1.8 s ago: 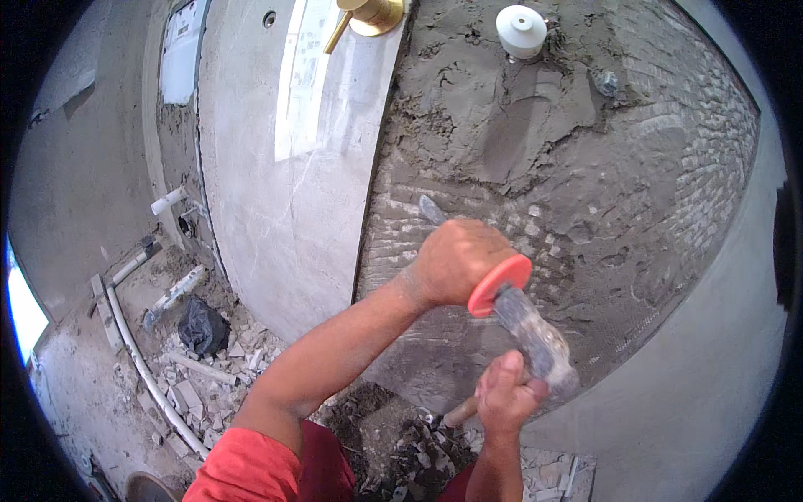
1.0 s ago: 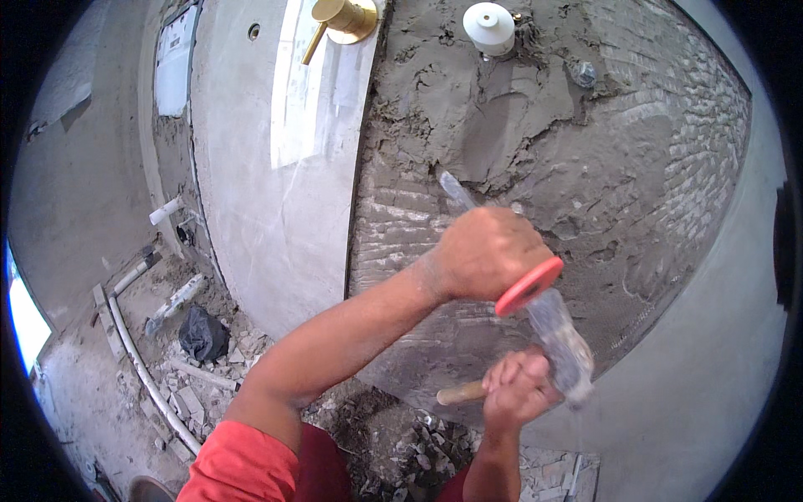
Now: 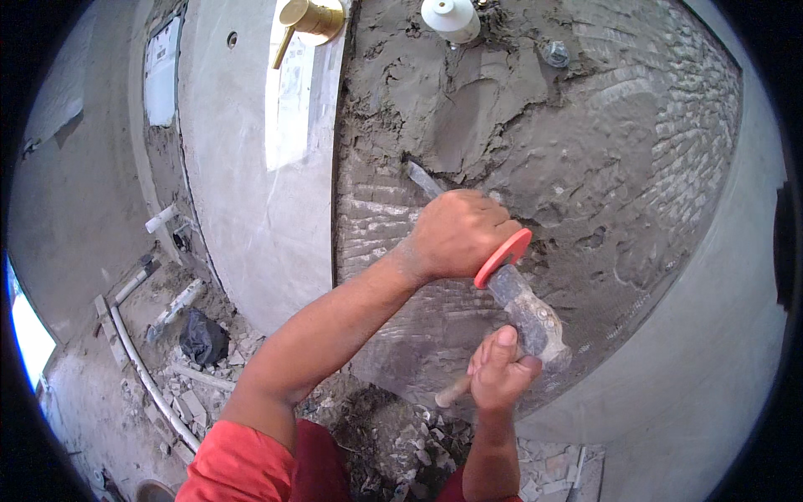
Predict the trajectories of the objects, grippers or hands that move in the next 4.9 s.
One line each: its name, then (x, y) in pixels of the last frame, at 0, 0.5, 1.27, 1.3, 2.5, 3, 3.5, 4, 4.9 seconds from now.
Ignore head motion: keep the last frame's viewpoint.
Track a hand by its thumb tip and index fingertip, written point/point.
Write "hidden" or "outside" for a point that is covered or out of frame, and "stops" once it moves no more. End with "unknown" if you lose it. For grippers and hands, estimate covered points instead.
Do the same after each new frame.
steel chisel with orange hand guard: (499, 255) (473, 249) (557, 378) (553, 387) (490, 415) (516, 402) (519, 391) (526, 384) (526, 376)
small sledgehammer with wooden handle: (531, 326) (472, 406) (440, 423) (443, 423) (461, 460) (583, 475) (545, 425) (574, 408) (617, 427)
left hand: (506, 253)/(500, 242) (487, 247)/(493, 232) (561, 368)/(567, 358) (556, 377)/(562, 367) (494, 430)/(499, 407) (522, 412)/(523, 391) (525, 403)/(529, 381) (532, 393)/(533, 369) (527, 388)/(533, 364)
right hand: (505, 330)/(492, 355) (459, 412)/(456, 429) (428, 427)/(427, 440) (429, 427)/(427, 440) (510, 420)/(495, 423) (551, 475)/(545, 473) (535, 440)/(529, 453) (568, 422)/(557, 435) (596, 427)/(580, 441)

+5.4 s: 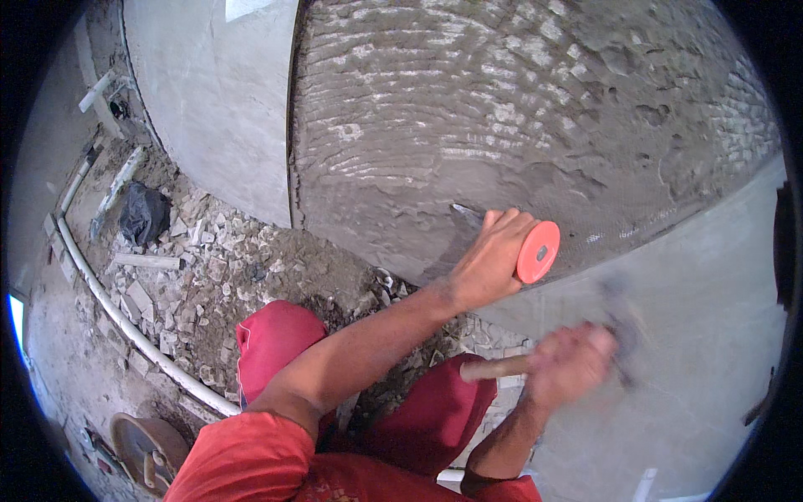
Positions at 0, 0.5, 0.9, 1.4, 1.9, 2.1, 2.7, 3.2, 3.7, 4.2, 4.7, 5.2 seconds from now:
steel chisel with orange hand guard: (533, 250) (528, 240) (526, 244) (512, 257) (510, 254) (495, 256) (483, 265) stops
small sledgehammer with wooden handle: (611, 339) (572, 281) (569, 281) (595, 330) (622, 372) (534, 299) (569, 356) (542, 369) (504, 309) (546, 332) (524, 340) (507, 308)
left hand: (534, 267)/(540, 238) (529, 258)/(538, 230) (520, 255)/(531, 232) (513, 268)/(523, 244) (508, 268)/(517, 246) (502, 273)/(508, 253) (485, 278)/(495, 258) (478, 281)/(490, 263) (479, 277)/(492, 258) (484, 279)/(493, 260) (480, 281)/(491, 261) (478, 274)/(485, 260)
right hand: (593, 328)/(576, 336) (568, 298)/(558, 320) (572, 294)/(563, 312) (585, 335)/(564, 346) (598, 364)/(567, 357) (543, 325)/(518, 328) (551, 362)/(517, 363) (518, 359)/(494, 360) (504, 326)/(480, 343) (535, 338)/(509, 352) (513, 332)/(491, 342) (507, 319)/(486, 337)

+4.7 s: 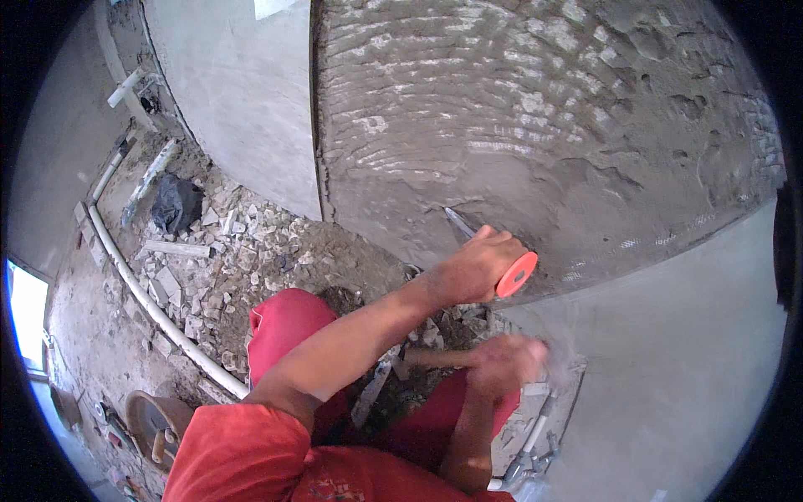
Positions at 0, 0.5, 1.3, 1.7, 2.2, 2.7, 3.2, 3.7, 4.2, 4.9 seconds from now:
steel chisel with orange hand guard: (513, 271) (510, 273) (516, 258) (501, 261) (497, 254) (475, 238) (469, 272) (468, 267) (464, 252) (478, 272)
small sledgehammer with wooden handle: (550, 351) (536, 316) (568, 324) (571, 337) (567, 336) (512, 281) (561, 376) (517, 378) (497, 296) (540, 375)
left hand: (510, 284)/(523, 264) (508, 278)/(517, 263) (516, 269)/(519, 254) (501, 271)/(509, 254) (493, 267)/(508, 247) (479, 258)/(486, 237) (470, 292)/(472, 267) (476, 286)/(473, 262) (475, 271)/(475, 248) (483, 284)/(481, 266)
right hand: (539, 342)/(516, 350) (534, 327)/(512, 345) (564, 328)/(537, 343) (558, 335)/(527, 354) (548, 335)/(527, 317) (519, 319)/(495, 316) (536, 404)/(510, 366) (469, 350)/(458, 358) (480, 320)/(462, 342) (517, 406)/(494, 373)

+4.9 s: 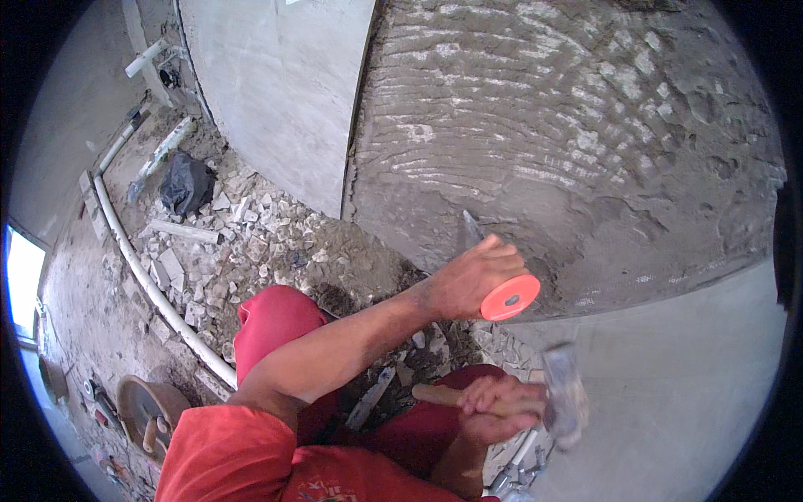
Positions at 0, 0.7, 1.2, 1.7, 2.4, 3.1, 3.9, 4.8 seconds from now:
steel chisel with orange hand guard: (507, 294) (508, 280) (514, 279) (514, 278) (519, 273) (518, 291) (527, 287) (529, 274)
small sledgehammer with wooden handle: (557, 398) (521, 342) (546, 381) (542, 379) (539, 339) (567, 375) (551, 356) (542, 334)
left hand: (510, 306)/(511, 288) (512, 295)/(507, 282) (518, 285)/(515, 276) (517, 281)/(513, 272) (521, 276)/(520, 265) (524, 297)/(522, 284) (530, 297)/(529, 284) (526, 283)/(528, 270)
right hand: (533, 426)/(513, 392) (495, 356)/(476, 371) (515, 382)/(489, 384) (513, 369)/(494, 369) (524, 348)/(497, 358) (554, 401)/(524, 379) (532, 377)/(508, 368) (527, 359)/(501, 364)

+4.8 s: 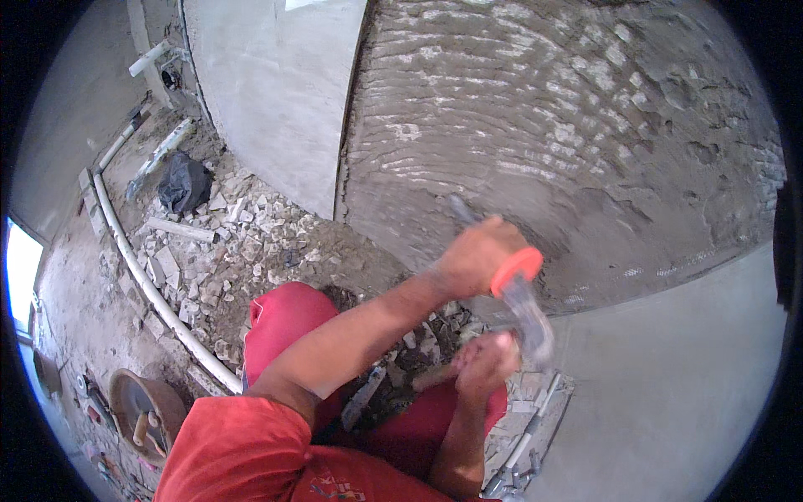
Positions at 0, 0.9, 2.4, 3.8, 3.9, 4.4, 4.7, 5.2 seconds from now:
steel chisel with orange hand guard: (513, 267) (493, 260) (476, 249) (514, 259) (514, 258) (496, 259) (489, 258) (488, 255)
small sledgehammer with wooden handle: (528, 326) (542, 372) (500, 301) (536, 322) (558, 349) (578, 391) (521, 327) (522, 355)
left hand: (510, 277)/(511, 263) (497, 271)/(498, 256) (484, 263)/(479, 252) (520, 274)/(516, 255) (519, 272)/(517, 252) (502, 269)/(500, 253) (498, 269)/(493, 252) (494, 267)/(491, 248)
right hand: (513, 351)/(488, 358) (510, 358)/(485, 360) (486, 325)/(468, 341) (519, 354)/(499, 354) (532, 366)/(508, 357) (552, 412)/(525, 381) (497, 349)/(480, 347) (501, 346)/(481, 351)

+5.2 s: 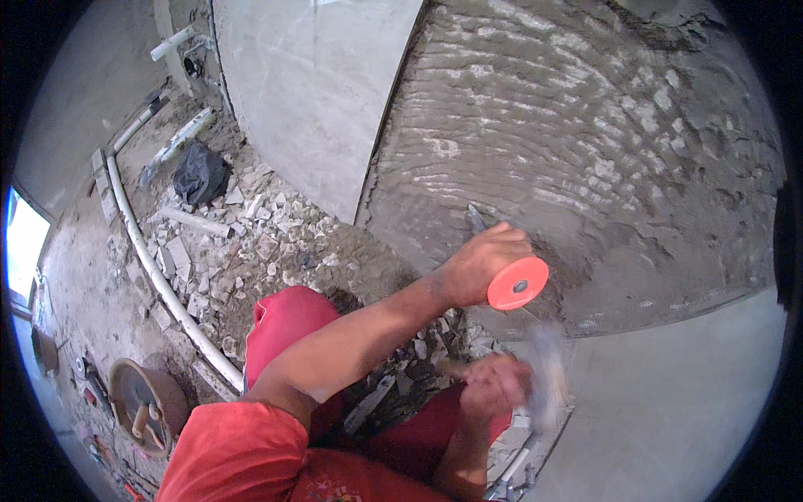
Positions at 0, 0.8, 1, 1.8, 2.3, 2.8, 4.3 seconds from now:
steel chisel with orange hand guard: (516, 280) (515, 270) (514, 265) (495, 273) (490, 263) (492, 252) (535, 278)
small sledgehammer with wooden handle: (540, 379) (551, 343) (537, 321) (534, 375) (520, 322) (514, 353) (576, 375)
left hand: (521, 291)/(520, 273) (522, 284)/(520, 268) (521, 287)/(521, 268) (498, 283)/(494, 269) (496, 275)/(493, 262) (499, 265)/(497, 253) (539, 281)/(539, 269)
right hand: (521, 370)/(499, 372) (527, 355)/(500, 368) (514, 344)/(498, 360) (495, 357)/(481, 365) (495, 334)/(483, 350) (496, 365)/(479, 369) (549, 379)/(525, 379)

